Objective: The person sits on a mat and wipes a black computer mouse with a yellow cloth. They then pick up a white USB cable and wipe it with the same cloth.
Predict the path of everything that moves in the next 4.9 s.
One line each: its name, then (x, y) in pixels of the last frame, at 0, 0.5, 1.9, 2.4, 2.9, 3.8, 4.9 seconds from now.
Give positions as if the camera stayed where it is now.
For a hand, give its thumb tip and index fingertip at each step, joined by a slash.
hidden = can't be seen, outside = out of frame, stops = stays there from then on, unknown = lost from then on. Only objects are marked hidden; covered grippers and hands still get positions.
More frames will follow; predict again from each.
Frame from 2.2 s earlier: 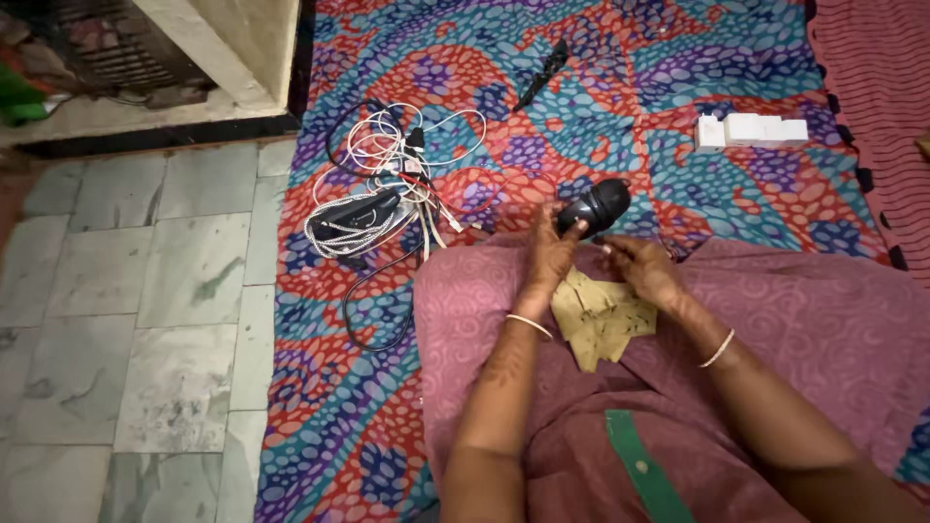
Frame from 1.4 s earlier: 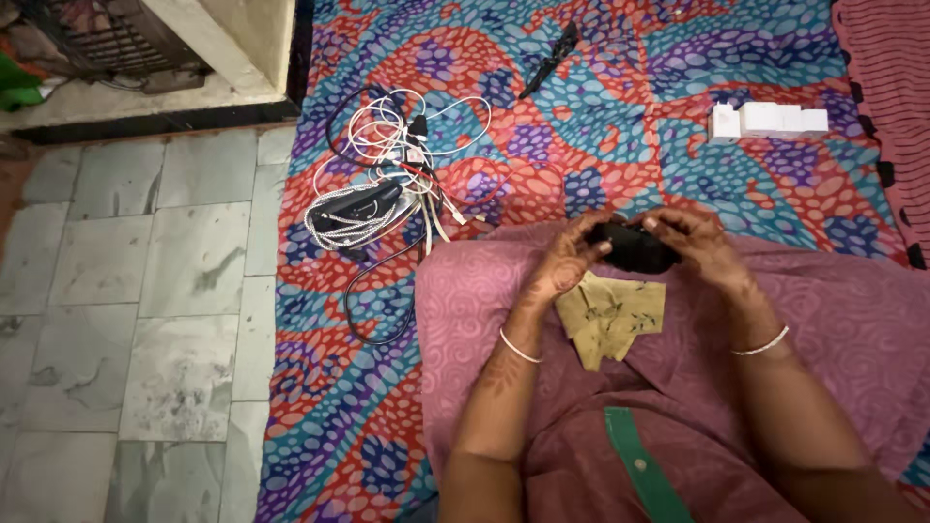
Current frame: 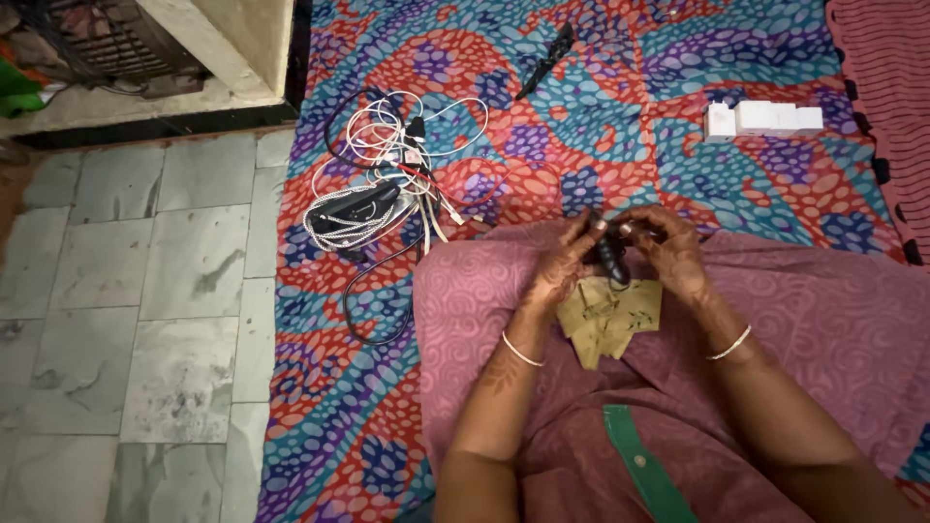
black computer mouse: (610, 253) (589, 261) (608, 242) (595, 227) (607, 237) (610, 254) (573, 209)
left hand: (598, 226)/(599, 213) (580, 223)/(600, 212) (615, 255)/(603, 216) (589, 253)/(597, 232) (599, 255)/(610, 235) (594, 249)/(602, 227) (568, 212)/(566, 204)
right hand: (624, 232)/(623, 217) (614, 250)/(601, 228) (632, 235)/(632, 216) (626, 242)/(626, 201) (625, 240)/(624, 213) (640, 248)/(627, 236) (618, 255)/(612, 229)

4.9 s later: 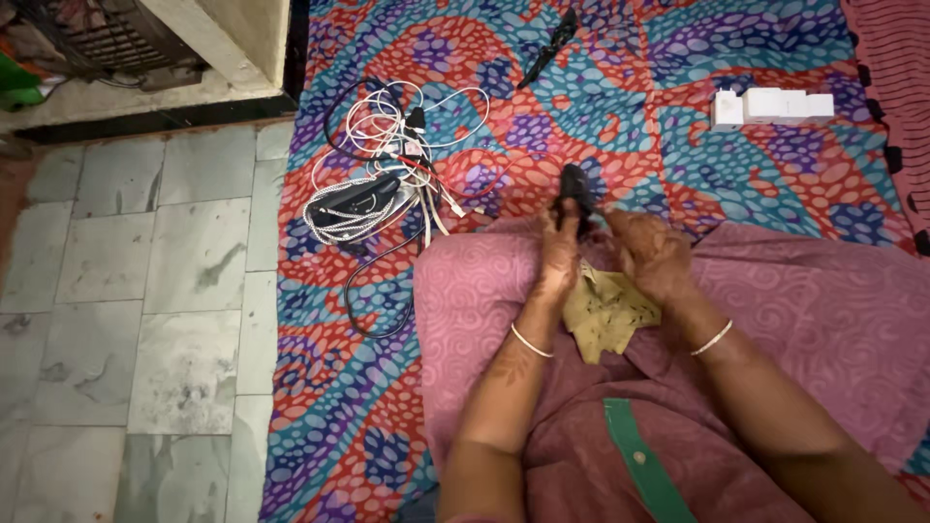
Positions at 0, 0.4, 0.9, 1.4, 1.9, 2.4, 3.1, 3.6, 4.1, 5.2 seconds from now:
black computer mouse: (575, 198) (576, 193) (594, 210) (602, 212) (600, 207) (606, 205) (595, 201) (581, 199) (554, 196) (536, 199)
left hand: (570, 200)/(568, 192) (557, 195)/(562, 185) (572, 202)/(589, 203) (591, 206)/(600, 204) (588, 211)/(588, 201) (601, 211)/(597, 196) (593, 208)/(580, 195) (574, 204)/(567, 193) (535, 189)/(559, 184) (523, 198)/(529, 187)
right hand: (621, 244)/(615, 218) (635, 216)/(630, 204) (624, 215)/(623, 201) (611, 229)/(625, 205) (618, 224)/(623, 198) (633, 209)/(633, 194) (608, 236)/(616, 209) (602, 240)/(612, 205) (598, 333)/(587, 282) (606, 289)/(607, 283)

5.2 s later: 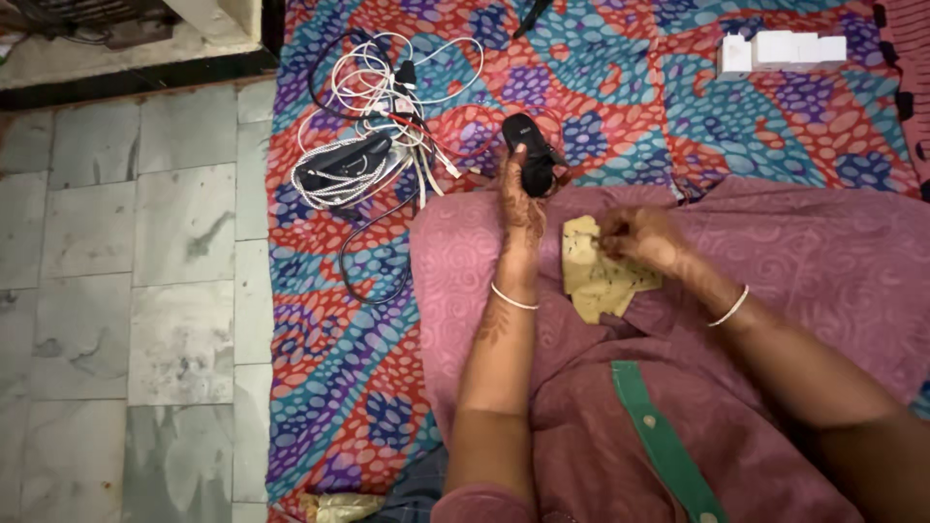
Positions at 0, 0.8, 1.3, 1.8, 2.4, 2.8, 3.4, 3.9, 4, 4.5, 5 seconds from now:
black computer mouse: (530, 154) (526, 154) (540, 159) (552, 161) (595, 171) (622, 200) (621, 200) (557, 173) (568, 167) (576, 175) (584, 183)
yellow cloth: (600, 273) (609, 278) (617, 265) (618, 184) (666, 142) (638, 174) (643, 191) (568, 198) (563, 201) (562, 167) (604, 173)
left hand: (517, 153)/(523, 141) (501, 149)/(532, 140) (520, 149)/(550, 149) (550, 153)/(557, 147) (593, 190)/(605, 152) (630, 224)/(635, 171) (597, 203)/(624, 178) (539, 168)/(572, 162) (539, 177)/(573, 170) (558, 168)/(582, 160) (555, 170)/(580, 161)
right hand: (604, 246)/(606, 239) (626, 253)/(603, 244) (640, 288)/(619, 243) (654, 179)/(648, 150) (688, 142)/(696, 128) (659, 170)/(655, 162) (653, 188)/(646, 182) (562, 225)/(570, 159) (556, 228)/(551, 176) (557, 172)/(564, 148) (587, 132)/(579, 116)

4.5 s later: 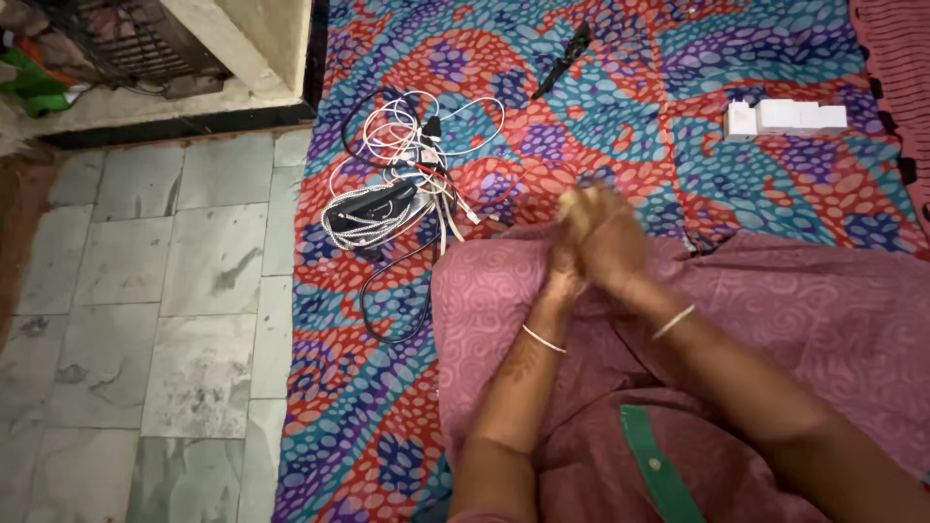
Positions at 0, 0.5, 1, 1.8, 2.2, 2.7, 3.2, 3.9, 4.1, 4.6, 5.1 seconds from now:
black computer mouse: (588, 221) (595, 228) (583, 222) (562, 212) (576, 222) (566, 209) (589, 229) (575, 217) (586, 228) (614, 253) (578, 225)
yellow cloth: (577, 212) (614, 220) (571, 225) (584, 232) (598, 224) (584, 214) (612, 219) (607, 254) (602, 234) (629, 227) (600, 247)
left hand: (571, 214)/(594, 207) (568, 215)/(592, 208) (567, 218)/(594, 212) (549, 207)/(577, 207) (552, 209)/(574, 206) (564, 212)/(583, 205) (572, 212)/(586, 208) (577, 211)/(577, 203) (602, 228)/(605, 213) (595, 223)/(600, 220) (576, 221)/(593, 220)
right hand: (572, 216)/(578, 195) (599, 182)/(592, 168) (560, 238)/(558, 211) (574, 236)/(579, 209) (596, 232)/(595, 201) (574, 225)/(573, 198) (611, 200)/(615, 191) (611, 256)/(597, 235) (589, 249)/(586, 217) (629, 225)/(639, 205) (588, 251)/(595, 224)

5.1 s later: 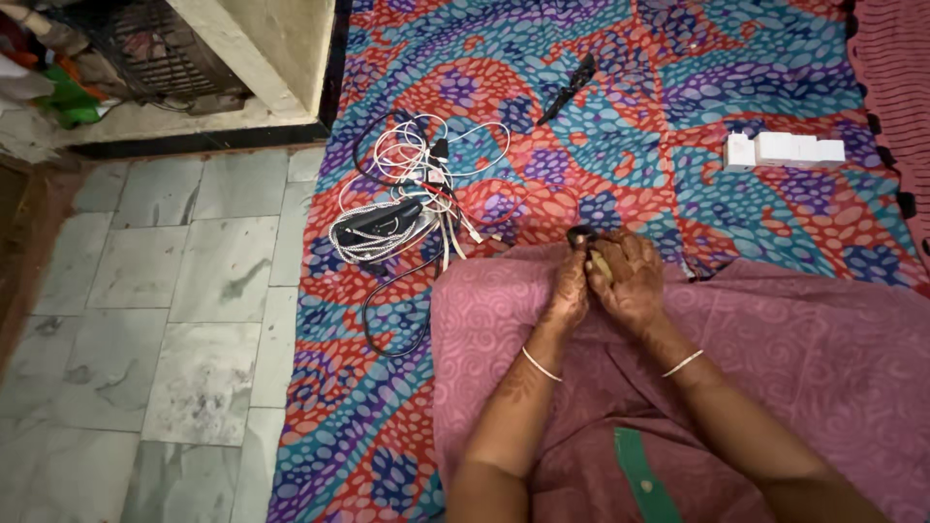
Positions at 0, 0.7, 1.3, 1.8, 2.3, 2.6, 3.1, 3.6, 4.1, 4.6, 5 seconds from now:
black computer mouse: (581, 244) (600, 267) (603, 268) (611, 270) (620, 273) (601, 263) (600, 260) (612, 272) (605, 277) (599, 283) (587, 280)
yellow cloth: (602, 264) (612, 255) (629, 256) (600, 259) (640, 258) (633, 273) (635, 261) (635, 258) (595, 259) (613, 269) (597, 256)
left hand: (579, 240)/(596, 240) (597, 246)/(609, 239) (590, 245)/(608, 247) (595, 253)/(610, 249) (609, 254)/(619, 247) (582, 241)/(600, 237) (566, 238)/(580, 242) (613, 251)/(610, 238) (586, 244)/(596, 243) (590, 244)/(603, 245) (580, 245)/(594, 243)
right hand: (589, 268)/(597, 242) (604, 250)/(605, 236) (617, 239)/(635, 229) (591, 257)/(593, 238) (630, 241)/(629, 233) (632, 243)/(619, 235) (632, 249)/(616, 230) (625, 241)/(627, 225) (590, 271)/(585, 244) (612, 254)/(611, 234) (591, 261)/(591, 232)

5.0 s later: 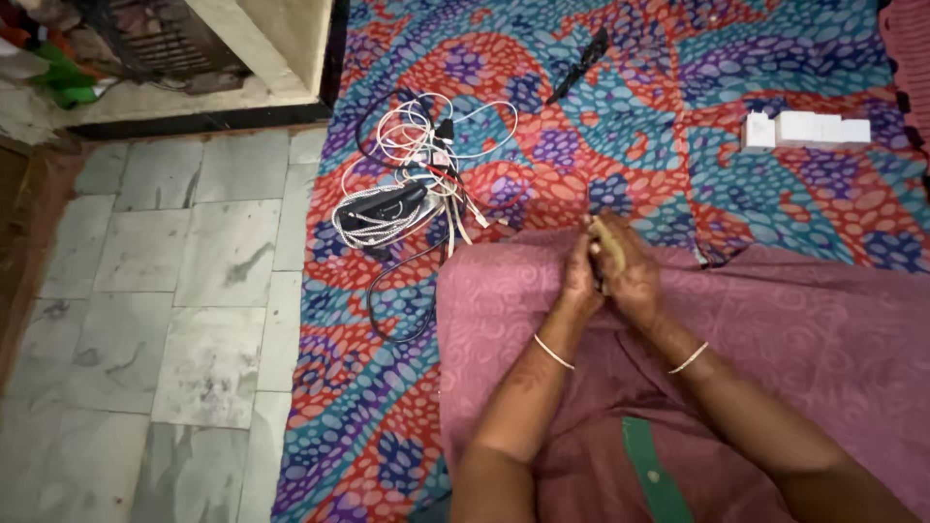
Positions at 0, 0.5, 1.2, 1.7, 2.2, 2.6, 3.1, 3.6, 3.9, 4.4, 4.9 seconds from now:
black computer mouse: (596, 267) (592, 265) (598, 270) (564, 224) (626, 274) (609, 267) (610, 279) (607, 276) (626, 267) (620, 288) (627, 276)
yellow cloth: (607, 244) (604, 256) (608, 245) (597, 262) (648, 233) (630, 247) (625, 242) (625, 223) (635, 245) (629, 250) (623, 245)
left hand: (589, 232)/(604, 229) (584, 230)/(606, 229) (587, 232)/(606, 226) (543, 221)/(567, 213) (615, 243)/(637, 235) (600, 235)/(622, 238) (606, 240)/(618, 243) (612, 251)/(615, 235) (642, 262)/(626, 224) (624, 250)/(620, 229) (642, 261)/(618, 224)
right hand: (601, 250)/(601, 220) (597, 265)/(597, 235) (608, 250)/(606, 224) (592, 276)/(588, 253) (646, 217)/(646, 206) (630, 235)/(634, 230) (623, 243)/(624, 231) (615, 249)/(600, 231) (632, 221)/(618, 218) (629, 241)/(619, 234) (646, 235)/(646, 219)

